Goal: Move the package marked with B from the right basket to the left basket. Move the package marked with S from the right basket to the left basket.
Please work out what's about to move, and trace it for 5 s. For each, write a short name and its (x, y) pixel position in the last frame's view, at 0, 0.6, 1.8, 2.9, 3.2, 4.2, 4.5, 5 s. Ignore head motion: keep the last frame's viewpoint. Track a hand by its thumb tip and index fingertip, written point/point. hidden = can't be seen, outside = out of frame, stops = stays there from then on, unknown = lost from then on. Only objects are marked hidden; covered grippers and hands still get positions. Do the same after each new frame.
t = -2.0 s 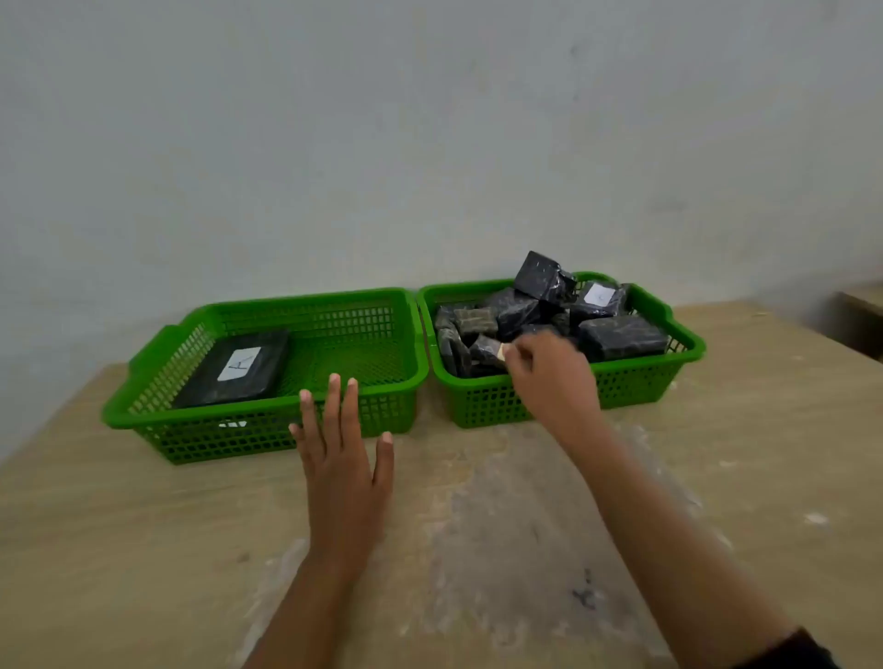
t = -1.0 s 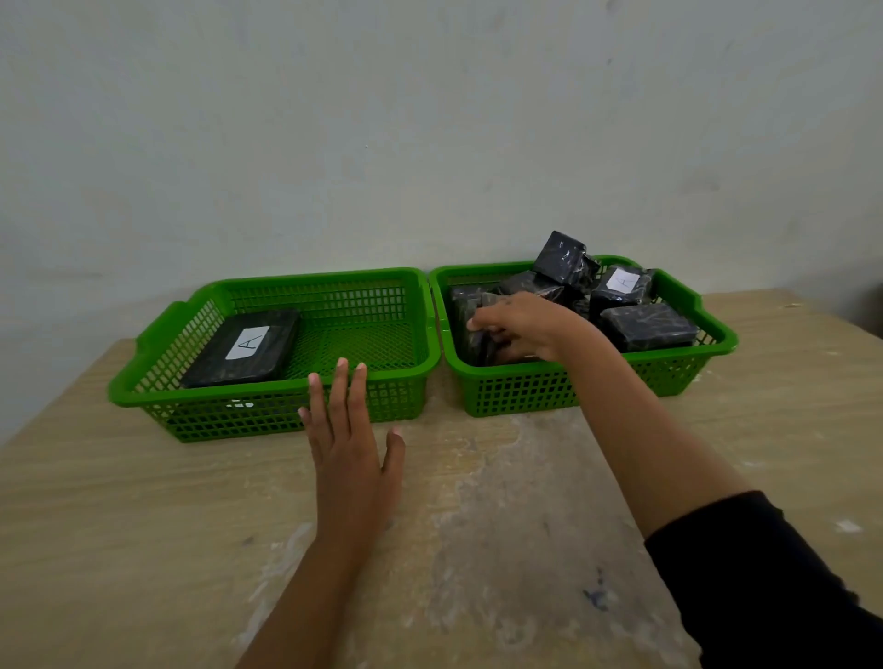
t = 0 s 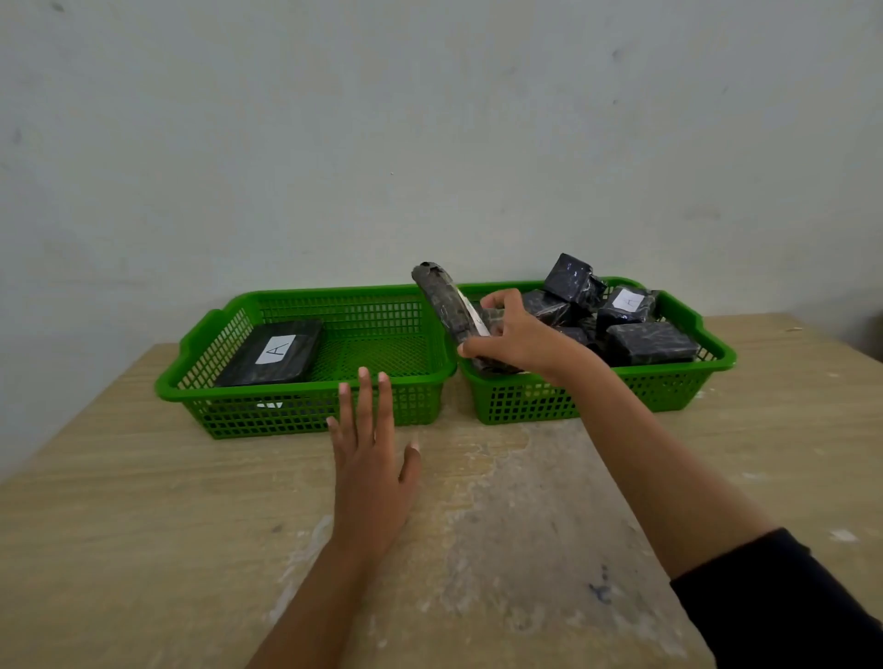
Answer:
long flat package marked B: (453, 312) (388, 319) (503, 329) stops
black oblong package marked A: (626, 306) (626, 306) hidden (616, 291) (558, 262) (349, 331) stops
left hand: (415, 438)/(379, 374) (411, 472)/(395, 428) (404, 463)/(391, 424) stops
right hand: (456, 347)/(482, 309) (417, 358)/(414, 288) (559, 288)/(613, 264) (624, 309)/(626, 275) (555, 272)/(568, 240) (376, 336)/(377, 313) (372, 335)/(374, 319) (465, 234)/(460, 225)

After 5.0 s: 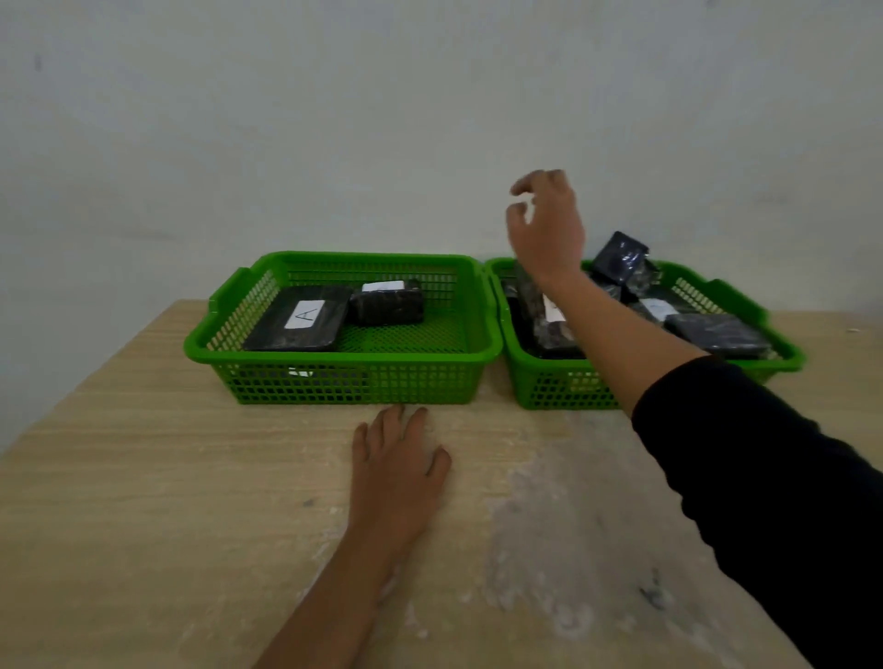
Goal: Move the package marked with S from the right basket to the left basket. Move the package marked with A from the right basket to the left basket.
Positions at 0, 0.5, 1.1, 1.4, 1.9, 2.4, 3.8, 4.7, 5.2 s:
black block package marked A: (717, 335) (701, 337) (631, 309) (624, 290) (617, 278) (468, 257) (446, 306) stops
small olive-black labelled package: hidden hidden hidden hidden hidden hidden hidden (631, 333) (650, 312)
right hand: (524, 203)/(517, 193) (660, 320)/(696, 324) (626, 327)/(659, 268) (616, 331)/(668, 254) (606, 326)/(651, 243) (464, 289)/(497, 220) (500, 241)/(503, 231) (632, 322)/(619, 316) (660, 298)/(652, 291)

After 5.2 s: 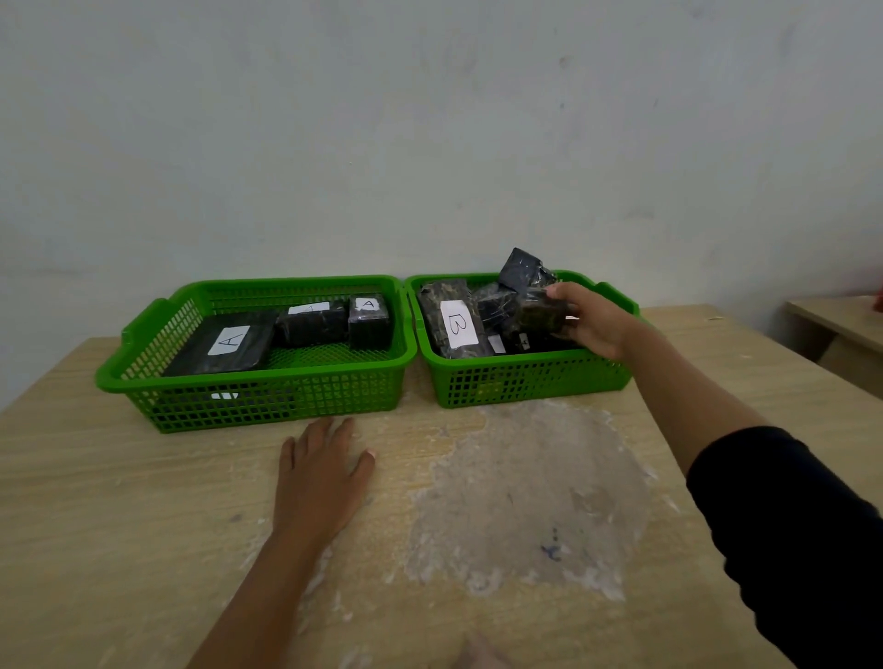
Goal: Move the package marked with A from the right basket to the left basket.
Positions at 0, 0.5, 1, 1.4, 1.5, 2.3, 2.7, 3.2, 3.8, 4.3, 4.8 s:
right hand: (547, 299)/(540, 294) (539, 338)/(538, 297) (560, 326)/(537, 300) (535, 340)/(547, 351) (535, 342)/(542, 340) (592, 344)/(606, 344) (537, 347)/(574, 331) (572, 350)/(609, 335) (594, 344)/(620, 342) (599, 333)/(610, 327) (526, 336)/(527, 313)

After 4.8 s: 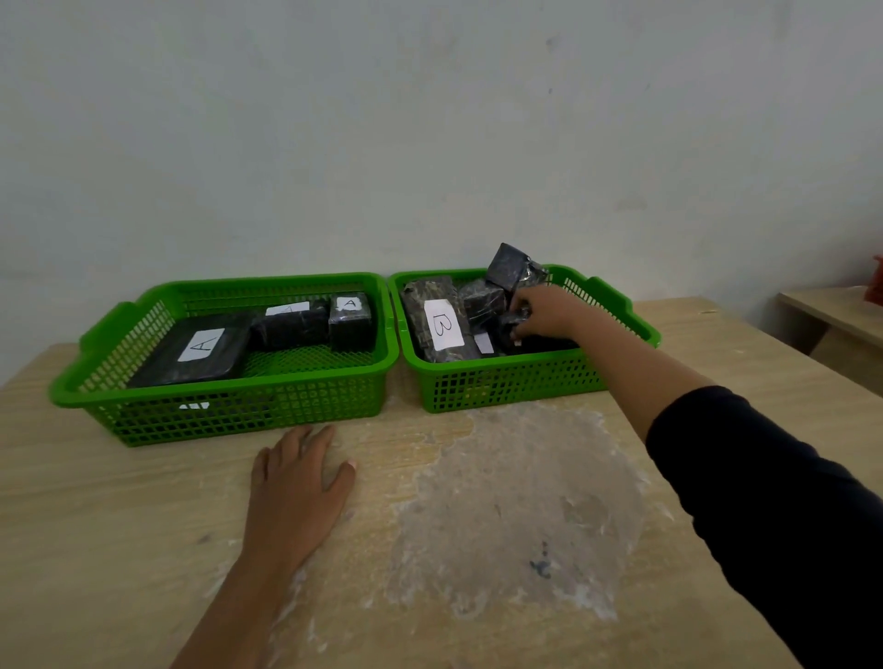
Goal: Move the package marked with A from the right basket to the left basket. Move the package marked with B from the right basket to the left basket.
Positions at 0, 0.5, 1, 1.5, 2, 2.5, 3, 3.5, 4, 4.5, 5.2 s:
long flat package marked B: (440, 320) (440, 320) (440, 320) (440, 320) (440, 320) (440, 320) (440, 320) (438, 318) (569, 265) (580, 306) (578, 318)
small black package marked A: (513, 326) (471, 282) (346, 290) (274, 350) stops
right hand: (513, 335)/(515, 310) (477, 272)/(472, 277) (348, 271)/(357, 272) (274, 333)/(291, 334) (281, 347)/(284, 328) (273, 350)/(290, 341) (391, 256)/(398, 246) (443, 324)/(465, 318) (595, 268)/(597, 271) (603, 297)/(614, 299) (543, 305)/(570, 295)

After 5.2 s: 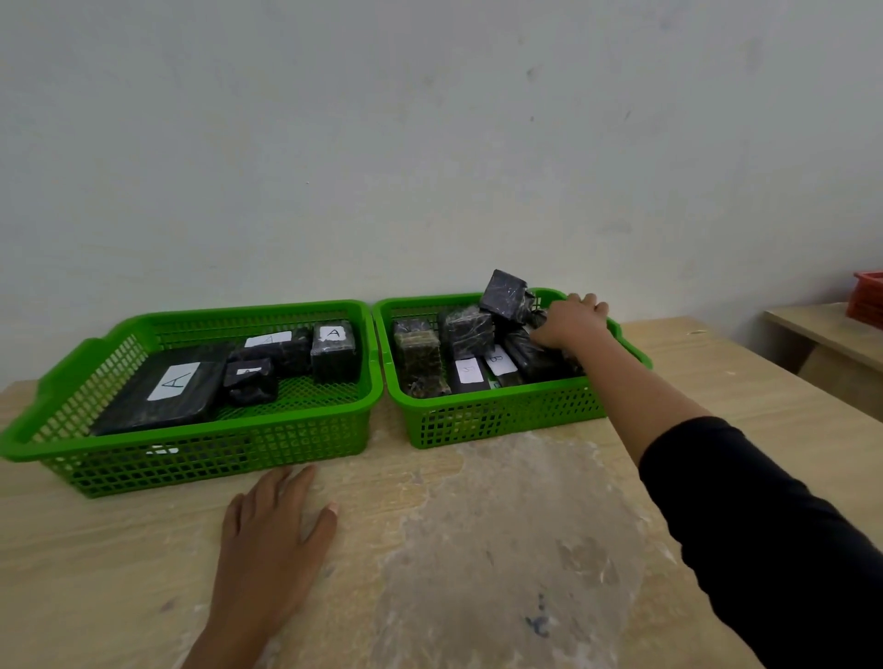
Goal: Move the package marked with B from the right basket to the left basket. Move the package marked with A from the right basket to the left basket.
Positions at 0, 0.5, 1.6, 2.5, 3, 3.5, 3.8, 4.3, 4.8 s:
glossy black box marked A: (509, 298) (509, 298) (485, 297) (477, 342) (468, 296) (443, 309) (453, 309) (456, 342) (439, 348)
right hand: (532, 331)/(559, 320) (543, 327)/(566, 325) (488, 323)/(510, 276) (484, 377)/(479, 318) (486, 305)/(445, 310) (450, 307)/(432, 309) (473, 315)/(440, 316) (464, 334)/(462, 322) (433, 338)/(438, 345)

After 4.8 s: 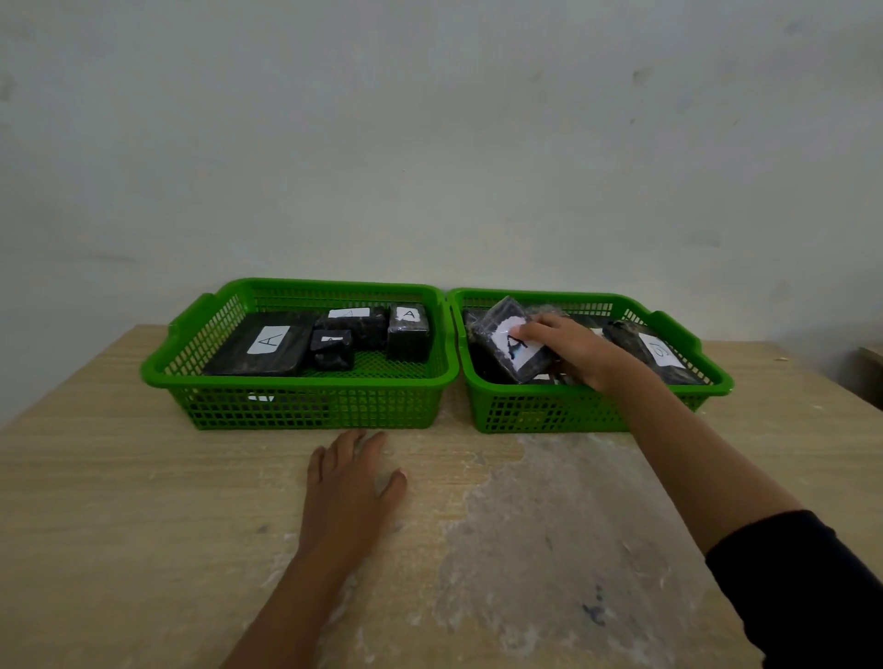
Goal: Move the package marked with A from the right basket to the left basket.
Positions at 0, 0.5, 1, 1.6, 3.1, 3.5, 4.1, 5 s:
glossy black box marked A: (513, 339) (382, 338) (378, 350) (407, 354) stops
squarish plastic-wrapped package marked A: (536, 327) (536, 327) (536, 327) (536, 327) (546, 275) (476, 273) (333, 354) (349, 355)
right hand: (511, 328)/(513, 336) (371, 318)/(397, 312) (354, 343)/(375, 318) (375, 374)/(406, 340) (574, 276)/(559, 283) (501, 274)/(466, 295) (363, 314)/(381, 341) (351, 339)/(351, 330)

